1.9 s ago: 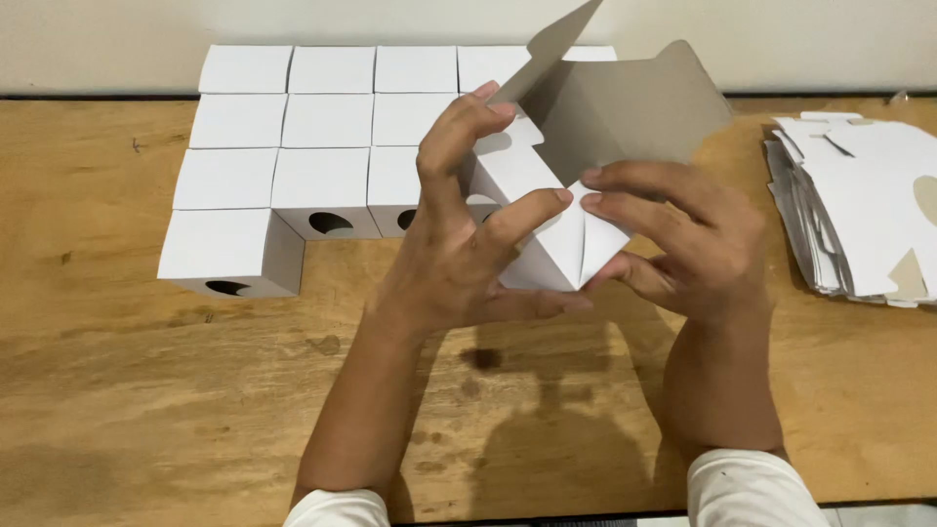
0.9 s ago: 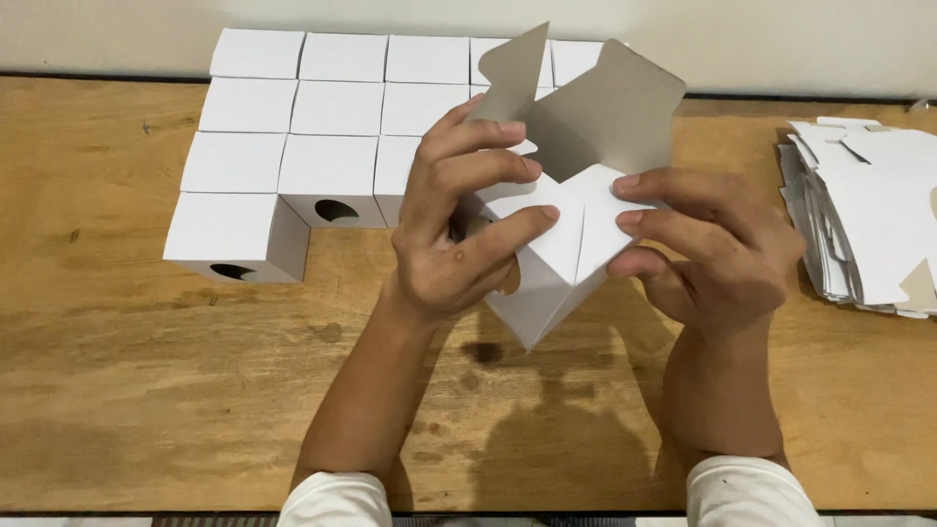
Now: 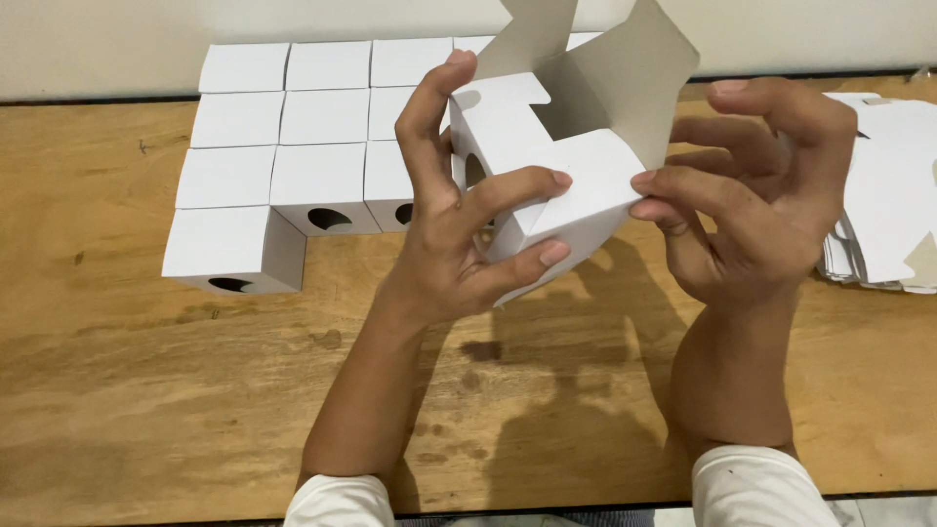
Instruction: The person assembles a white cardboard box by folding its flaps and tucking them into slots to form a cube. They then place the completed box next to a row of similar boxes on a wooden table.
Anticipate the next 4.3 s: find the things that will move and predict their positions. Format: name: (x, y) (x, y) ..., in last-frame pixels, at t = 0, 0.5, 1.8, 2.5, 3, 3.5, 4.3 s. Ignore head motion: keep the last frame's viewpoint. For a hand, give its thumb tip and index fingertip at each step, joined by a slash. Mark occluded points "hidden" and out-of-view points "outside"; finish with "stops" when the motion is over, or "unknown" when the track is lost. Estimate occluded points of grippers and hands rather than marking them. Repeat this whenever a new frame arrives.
white cardboard box: (553, 154) (552, 157) (555, 172) (550, 164) (563, 157) (546, 153) (538, 141)
left hand: (559, 232)/(566, 185) (559, 235)/(561, 199) (572, 241)/(569, 206) (578, 246)/(566, 205) (589, 262)/(545, 175) (590, 269)/(542, 147) (536, 217)/(541, 172)
right hand: (653, 195)/(646, 169) (647, 197)/(641, 180) (638, 203)/(621, 197) (604, 208)/(597, 203) (603, 216)/(588, 215) (567, 237)/(563, 229) (636, 170)/(648, 129)

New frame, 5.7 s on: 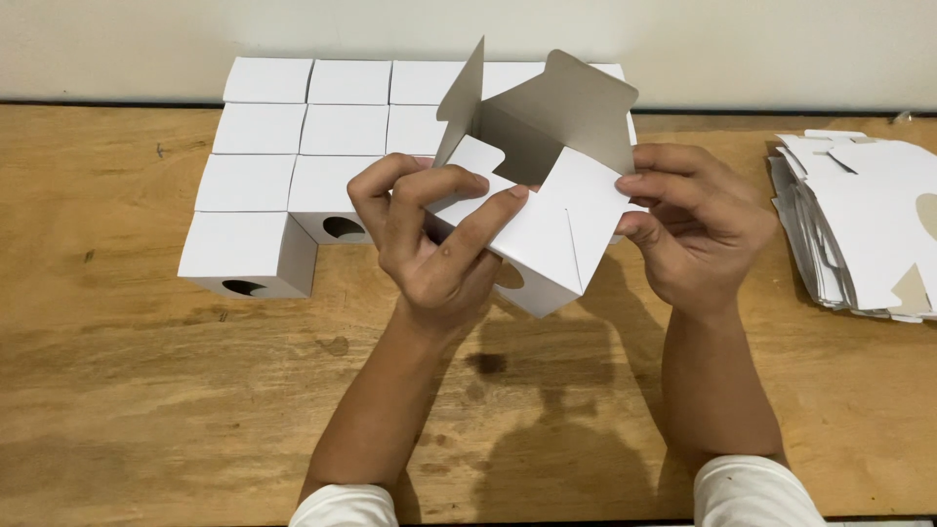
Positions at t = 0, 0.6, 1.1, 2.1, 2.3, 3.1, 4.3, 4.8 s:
white cardboard box: (539, 202) (575, 191) (519, 121) (598, 127) (611, 124) (620, 145) (626, 148) (611, 147)
left hand: (470, 184)/(523, 185) (536, 283)/(463, 124) (529, 184)/(418, 95) (567, 239)/(542, 236) (576, 244)/(545, 249) (542, 248)/(547, 263) (542, 223)/(520, 229) (562, 228)/(520, 195)
right hand: (619, 219)/(630, 182) (677, 205)/(688, 166) (626, 221)/(637, 151) (624, 235)/(691, 149) (626, 223)/(699, 165) (611, 215)/(629, 163) (607, 217)/(638, 169) (652, 204)/(708, 147)

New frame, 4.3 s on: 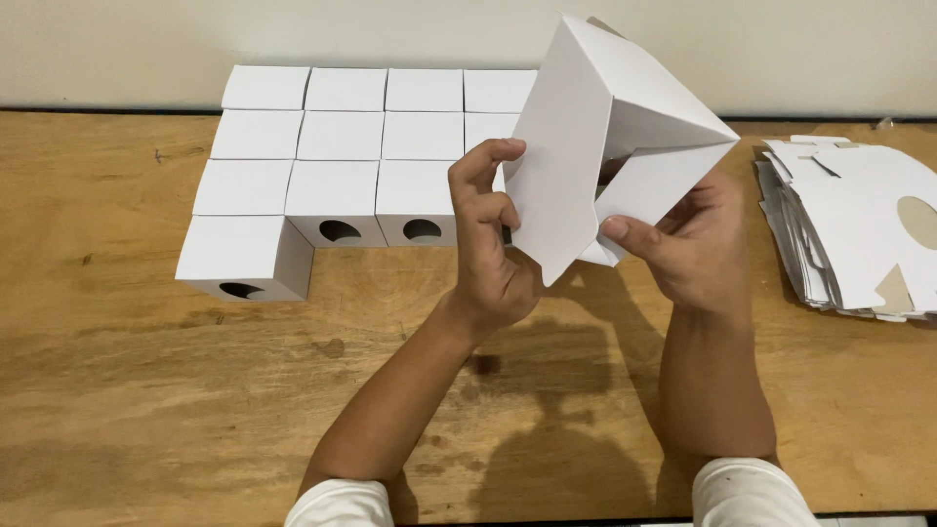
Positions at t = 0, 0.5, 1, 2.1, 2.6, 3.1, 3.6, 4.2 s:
white cardboard box: (612, 149) (597, 148) (572, 187) (573, 177) (560, 178) (562, 179) (571, 174) (581, 180)
left hand: (532, 222)/(511, 227) (551, 226)/(510, 194) (572, 276)/(503, 123) (574, 258)/(547, 184) (553, 233)/(567, 218) (562, 236)/(566, 217) (577, 246)/(587, 220) (603, 288)/(596, 218)
right hand: (595, 216)/(624, 170) (637, 203)/(690, 149) (653, 182)/(647, 175) (649, 201)/(654, 194) (655, 211)/(656, 201) (640, 218)/(639, 206) (635, 225)/(629, 222) (598, 266)/(594, 235)

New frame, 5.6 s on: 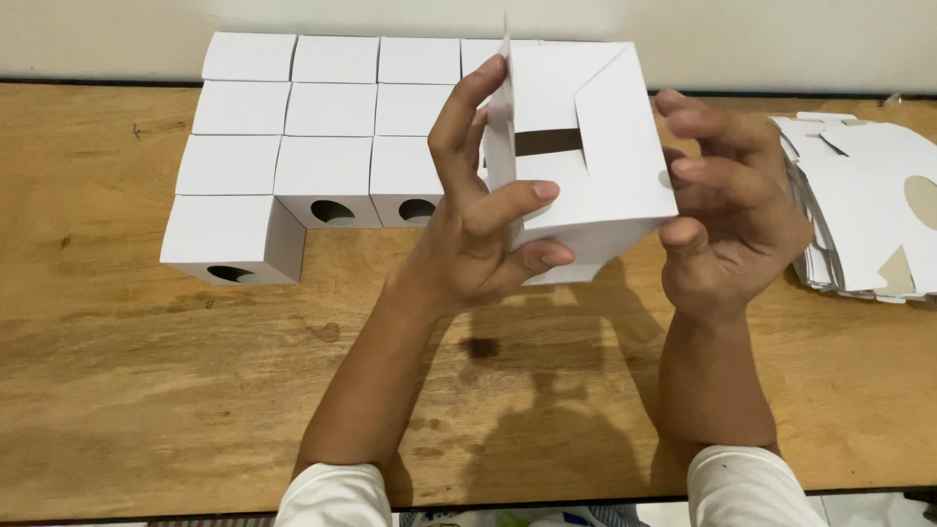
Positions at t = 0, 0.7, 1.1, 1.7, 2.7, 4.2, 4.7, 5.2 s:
white cardboard box: (581, 158) (611, 225) (622, 180) (620, 190) (611, 205) (604, 120) (603, 111) (596, 106)
left hand: (559, 250)/(552, 198) (603, 313)/(574, 187) (625, 324)/(600, 157) (592, 282)/(571, 166) (562, 300)/(550, 145) (579, 210)/(579, 168) (558, 206)/(556, 187) (541, 191)/(541, 186)
right hand: (678, 231)/(681, 166) (686, 196)/(701, 213) (704, 182)/(671, 204) (628, 233)/(642, 216) (696, 185)/(723, 142) (655, 216)/(682, 187) (650, 197)/(677, 182) (660, 194)/(675, 175)

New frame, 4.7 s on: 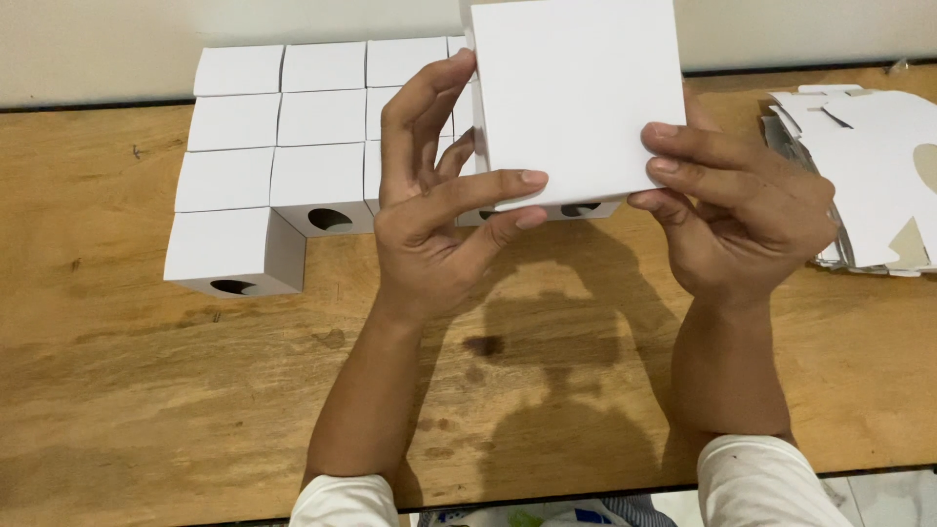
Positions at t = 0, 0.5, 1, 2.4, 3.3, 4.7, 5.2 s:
white cardboard box: (577, 105) (569, 101) (570, 97) (578, 103) (571, 104) (576, 107) (598, 88)
left hand: (538, 205)/(533, 187) (519, 191)/(518, 186) (519, 190)/(520, 192) (548, 190)/(543, 168) (542, 198)/(539, 190) (539, 189)/(530, 155) (536, 196)/(533, 177)
right hand: (633, 189)/(659, 171) (641, 186)/(657, 165) (656, 175)/(661, 162) (641, 163)/(647, 151) (636, 190)/(649, 167) (656, 166)/(661, 158) (693, 155)/(702, 156)

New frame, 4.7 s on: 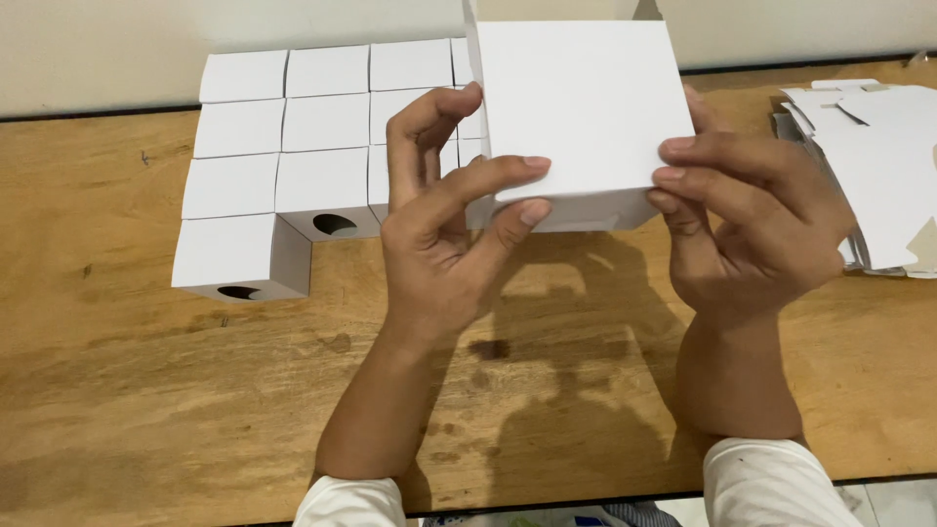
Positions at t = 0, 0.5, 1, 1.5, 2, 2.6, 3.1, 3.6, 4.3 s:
white cardboard box: (581, 117) (604, 99) (607, 93) (596, 90) (559, 98) (588, 113) (559, 164) (551, 182) (570, 182)
left hand: (543, 202)/(534, 167) (539, 209)/(537, 191) (509, 189)/(523, 199) (491, 185)/(514, 194) (528, 186)/(538, 181) (577, 203)/(574, 198) (564, 207)/(525, 140) (516, 181)/(502, 138) (560, 231)/(532, 156)
right hand: (665, 177)/(669, 169) (703, 165)/(713, 166) (698, 161)/(692, 178) (671, 179)/(687, 172) (616, 200)/(629, 179) (613, 207)/(619, 198) (590, 230)/(614, 147) (554, 247)/(579, 157) (583, 228)/(596, 177)

